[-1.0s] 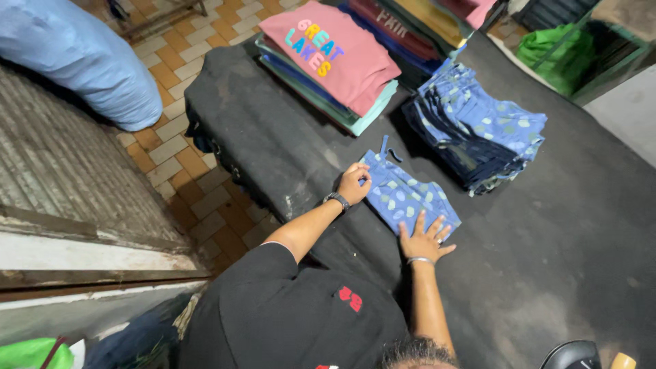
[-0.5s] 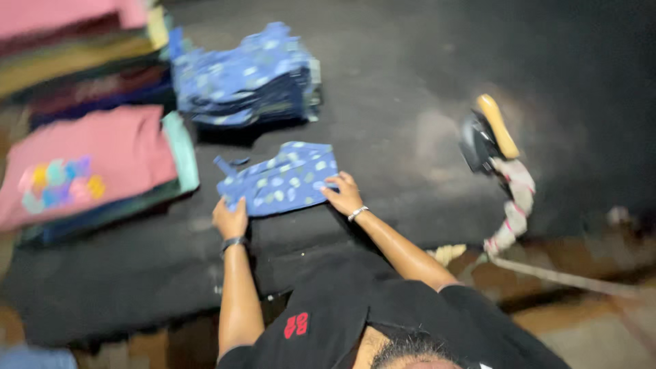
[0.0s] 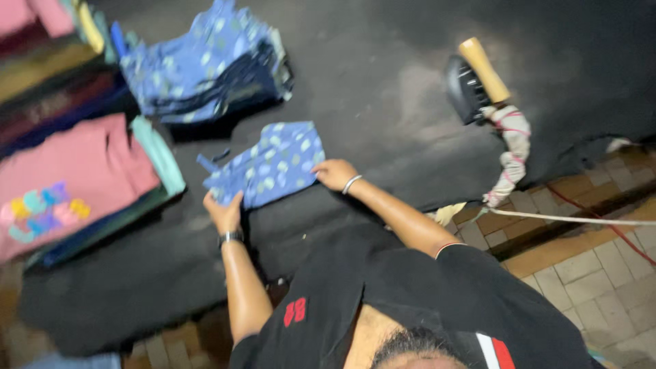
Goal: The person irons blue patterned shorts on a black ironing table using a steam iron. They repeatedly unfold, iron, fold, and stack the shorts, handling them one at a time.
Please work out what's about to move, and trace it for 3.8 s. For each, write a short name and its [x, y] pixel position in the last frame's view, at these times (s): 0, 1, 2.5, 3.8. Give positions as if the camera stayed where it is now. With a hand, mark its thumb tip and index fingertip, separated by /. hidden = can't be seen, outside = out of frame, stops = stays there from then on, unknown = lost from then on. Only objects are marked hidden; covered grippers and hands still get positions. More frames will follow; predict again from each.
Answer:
folded blue patterned shorts: [266, 167] [180, 49] [205, 62] [205, 62]
left hand: [239, 193]/[209, 189] [142, 81]/[112, 77] [173, 200]/[164, 194] unknown
right hand: [316, 180]/[312, 177] [256, 63]/[253, 48] [378, 206]/[377, 190] [513, 168]/[499, 130]

